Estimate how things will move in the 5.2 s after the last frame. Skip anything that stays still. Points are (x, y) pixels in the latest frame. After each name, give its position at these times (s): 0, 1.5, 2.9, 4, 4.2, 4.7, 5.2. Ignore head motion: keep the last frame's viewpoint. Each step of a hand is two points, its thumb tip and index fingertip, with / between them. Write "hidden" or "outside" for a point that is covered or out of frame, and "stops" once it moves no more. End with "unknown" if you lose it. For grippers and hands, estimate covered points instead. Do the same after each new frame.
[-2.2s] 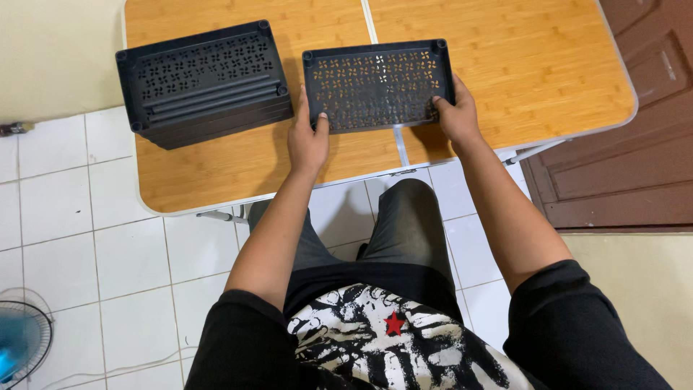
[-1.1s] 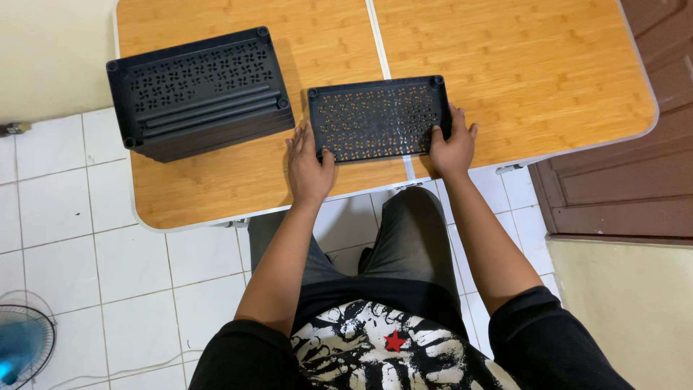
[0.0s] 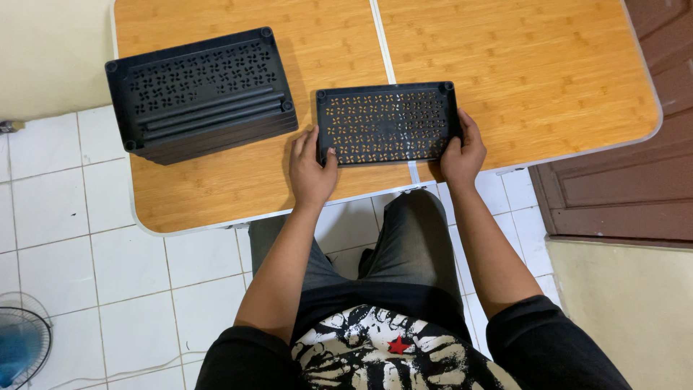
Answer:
black plastic tube: (207, 104) (207, 104) (215, 105) (219, 86) (236, 78) (318, 93) (313, 133)
left hand: (331, 150)/(315, 127) (319, 157)/(314, 130) (144, 147)/(135, 125) (138, 112)/(117, 95) (162, 93)/(123, 62) (323, 122)/(321, 105) (317, 153)/(314, 140)
right hand: (459, 140)/(461, 111) (447, 118)/(464, 93) (246, 109)/(234, 84) (257, 100)/(253, 87) (277, 102)/(274, 89) (333, 137)/(339, 122) (327, 192)/(334, 156)

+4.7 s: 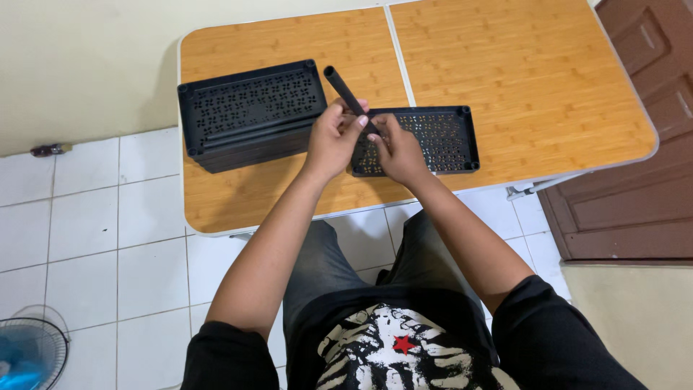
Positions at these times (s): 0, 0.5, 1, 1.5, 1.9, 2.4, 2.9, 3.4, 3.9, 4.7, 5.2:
black perforated plastic tray: (417, 140) (414, 143) (417, 142) (419, 144) (424, 153) stops
black plastic tube: (353, 104) (351, 140) (346, 151) (354, 149) (362, 146) (366, 147) (364, 148) (365, 148) (366, 144) stops
left hand: (366, 119)/(365, 105) (358, 147)/(356, 137) (354, 157)/(352, 147) (360, 159)/(359, 150) (365, 160)/(364, 148) (368, 160)/(367, 150) (366, 161)/(365, 150) (366, 161)/(367, 147) (367, 158)/(369, 147) (383, 160)/(372, 160) (383, 158)/(365, 160)
right hand: (371, 136)/(377, 123) (362, 187)/(369, 154) (364, 178)/(365, 166) (364, 176)/(365, 167) (363, 181)/(367, 169) (364, 177)/(364, 167) (365, 174)/(362, 167) (363, 176)/(361, 167) (365, 176)/(362, 170) (373, 170)/(372, 173) (369, 177)/(373, 174)

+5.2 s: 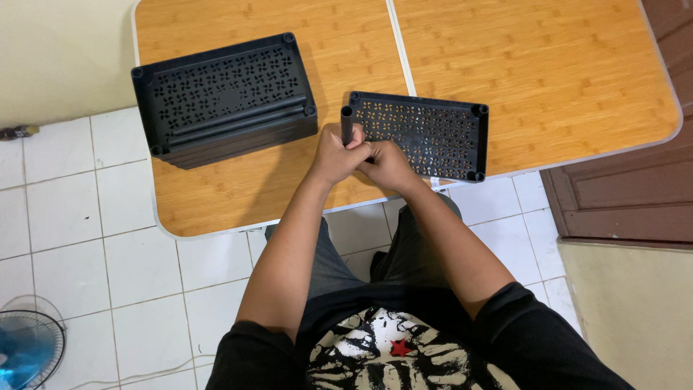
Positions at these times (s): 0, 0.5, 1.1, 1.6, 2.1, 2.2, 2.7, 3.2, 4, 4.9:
left hand: (366, 147)/(346, 150) (373, 139)/(351, 155) (372, 132)/(350, 152) (370, 143)/(347, 153) (369, 140)/(345, 145) (370, 140)/(345, 145) (372, 120)/(358, 132) (369, 128)/(353, 148) (373, 135)/(348, 146) (373, 134)/(350, 150)

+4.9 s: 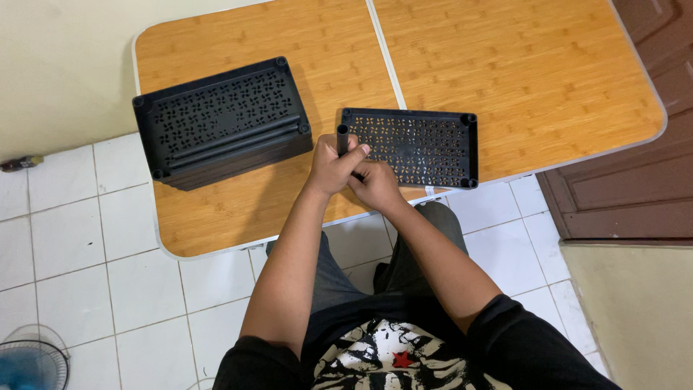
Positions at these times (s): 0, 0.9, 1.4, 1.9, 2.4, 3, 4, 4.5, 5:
left hand: (366, 148)/(343, 164) (369, 143)/(350, 162) (365, 150)/(343, 164) (365, 151)/(340, 160) (363, 156)/(343, 165) (365, 144)/(356, 142) (365, 147)/(349, 164) stops

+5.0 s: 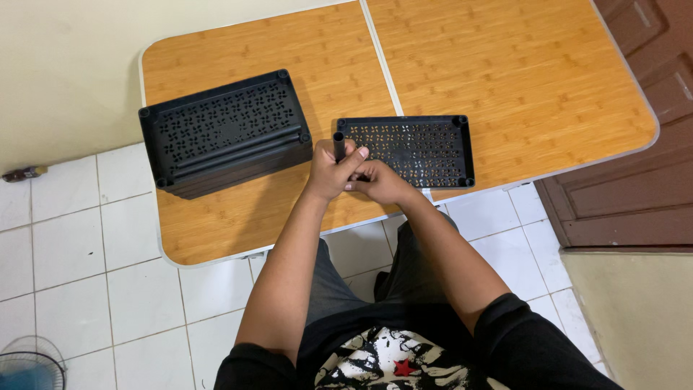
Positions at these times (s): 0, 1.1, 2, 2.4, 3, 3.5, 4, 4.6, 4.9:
left hand: (365, 151)/(342, 170) (362, 149)/(341, 141) (365, 150)/(349, 170) (367, 154)/(343, 171) (363, 160)/(340, 168) (371, 155)/(351, 160) (366, 154)/(356, 147) (373, 148)/(351, 168) (372, 150)/(348, 169)

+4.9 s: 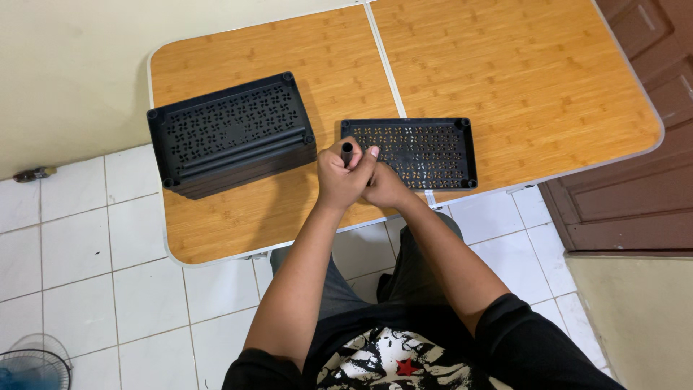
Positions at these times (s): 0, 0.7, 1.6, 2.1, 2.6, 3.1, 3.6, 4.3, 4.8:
left hand: (374, 150)/(350, 169) (372, 158)/(345, 168) (370, 152)/(344, 129) (380, 154)/(354, 146) (373, 149)/(356, 156) (371, 151)/(355, 162) (371, 154)/(353, 168) (369, 160)/(345, 167) (369, 155)/(344, 161)

